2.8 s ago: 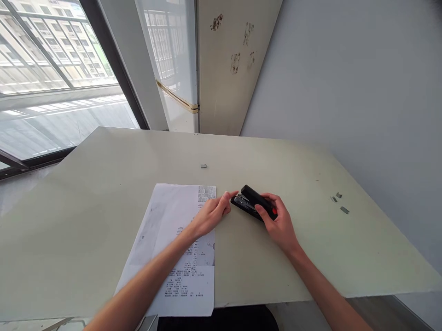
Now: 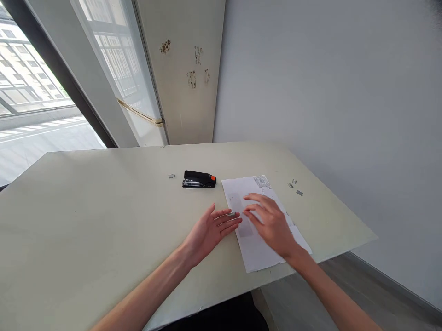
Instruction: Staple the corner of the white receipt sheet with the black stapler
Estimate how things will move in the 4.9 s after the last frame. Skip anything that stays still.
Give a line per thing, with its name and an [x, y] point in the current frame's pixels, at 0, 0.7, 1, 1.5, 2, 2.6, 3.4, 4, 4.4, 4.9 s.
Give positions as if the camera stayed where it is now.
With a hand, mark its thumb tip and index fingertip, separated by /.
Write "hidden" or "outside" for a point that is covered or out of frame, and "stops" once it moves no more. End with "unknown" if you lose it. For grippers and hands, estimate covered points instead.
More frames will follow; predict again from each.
black stapler with orange button: [199, 180] [199, 180] [203, 178] [198, 179] [187, 193] [179, 187] [169, 180] stops
small silver staple strip: [233, 215] [265, 216] [272, 210] [282, 202] [290, 195] stops
left hand: [218, 203]/[231, 211] [236, 189]/[250, 191] [207, 185]/[208, 179] [196, 178]/[195, 174] [186, 200]/[179, 192] [173, 197]/[169, 193] [161, 187]/[155, 185] [157, 186]/[154, 188] stops
right hand: [247, 211]/[242, 214] [268, 201]/[260, 203] [289, 190]/[288, 188] [282, 202]/[279, 192] [263, 226]/[259, 206] [265, 227]/[258, 209] [265, 229]/[260, 210] stops

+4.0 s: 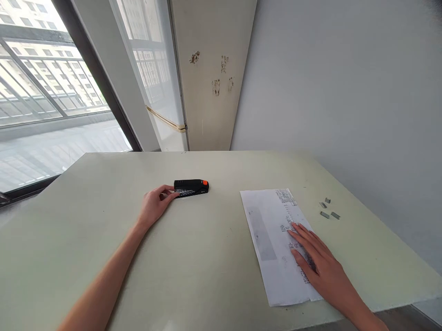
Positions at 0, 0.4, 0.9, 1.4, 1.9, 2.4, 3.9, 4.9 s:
white printed receipt sheet: [280, 243] [280, 243] [280, 243] [280, 243] [280, 243] [273, 244] [216, 258] [186, 270]
left hand: [179, 192]/[175, 193] [180, 192]/[177, 193] [180, 192]/[177, 193] [180, 196]/[176, 188] [175, 205]/[167, 193] [180, 213]/[177, 217] [186, 223]/[174, 221] [154, 242]/[160, 221]
right hand: [294, 255]/[289, 231] [295, 254]/[289, 231] [296, 255]/[290, 232] [295, 254]/[290, 232] [294, 253]/[289, 230] [289, 253]/[281, 231] [247, 200]/[244, 202] [248, 203]/[245, 206]

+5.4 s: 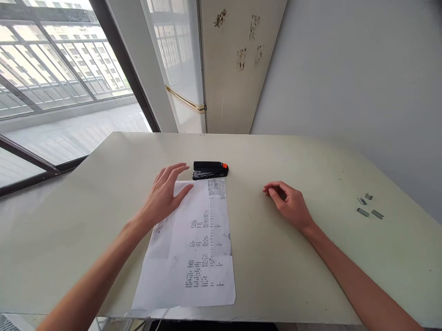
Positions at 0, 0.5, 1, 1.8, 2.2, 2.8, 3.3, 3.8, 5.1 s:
black stapler with orange button: [210, 170] [211, 168] [266, 201] [267, 205] [266, 204] stops
small silver staple strip: hidden hidden [210, 163] [210, 163] [210, 163] [210, 163] [210, 163] [210, 163] [226, 194]
left hand: [192, 186]/[192, 168] [209, 169]/[207, 163] [265, 204]/[261, 196] [240, 213]/[240, 204] [242, 211]/[242, 204] [249, 207]/[244, 205] [232, 205]/[229, 206] [219, 192]/[217, 184] [228, 195]/[230, 195]
right hand: [270, 189]/[264, 190] [270, 188]/[265, 189] [281, 180]/[276, 181] [274, 182]/[271, 184] [274, 180]/[268, 185] [265, 197]/[261, 196] [262, 210]/[264, 204] stops

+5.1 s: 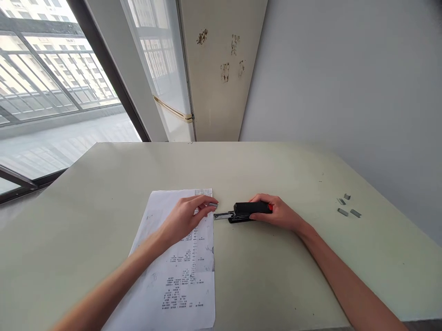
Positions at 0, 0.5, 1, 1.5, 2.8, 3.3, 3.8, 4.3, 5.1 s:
small silver staple strip: [213, 204] [212, 207] [203, 192] [191, 175] stops
small silver staple strip: hidden hidden hidden [183, 172] [208, 195] [194, 208] [196, 212] [196, 210] [220, 213]
left hand: [214, 206]/[217, 206] [214, 209]/[217, 206] [208, 193]/[204, 192] [192, 176]/[182, 175] [208, 193]/[201, 207] [201, 206]/[189, 220] [197, 213]/[196, 208] [201, 214]/[200, 213] [220, 215]/[221, 215]

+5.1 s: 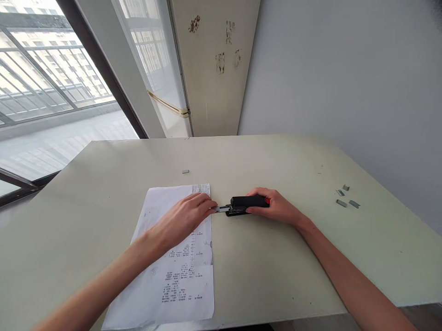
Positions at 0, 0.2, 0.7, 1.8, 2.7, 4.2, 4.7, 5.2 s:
white printed receipt sheet: [171, 251] [171, 251] [171, 251] [171, 251] [171, 251] [184, 263] [196, 259] [196, 257]
left hand: [216, 210]/[218, 210] [219, 211]/[218, 211] [222, 210]/[221, 212] [233, 213]/[225, 208] [227, 204]/[219, 199] [213, 192]/[207, 198] [217, 188]/[210, 197] [213, 215]/[215, 211]

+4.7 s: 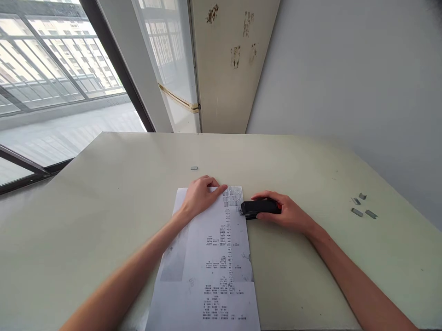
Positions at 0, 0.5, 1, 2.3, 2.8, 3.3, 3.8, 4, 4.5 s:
black stapler with orange button: [261, 208] [261, 208] [261, 207] [260, 206] [259, 206] [257, 207] [248, 210] stops
white printed receipt sheet: [207, 256] [208, 255] [210, 256] [212, 259] [212, 259] [213, 265] stops
left hand: [227, 185]/[219, 194] [223, 212]/[225, 208] [234, 242]/[245, 221] [238, 243]/[247, 222] stops
right hand: [256, 215]/[251, 201] [256, 215]/[252, 201] [256, 215]/[252, 202] [255, 213]/[253, 205] [253, 214]/[253, 205] [257, 189]/[251, 189] [234, 188]/[227, 184] stops

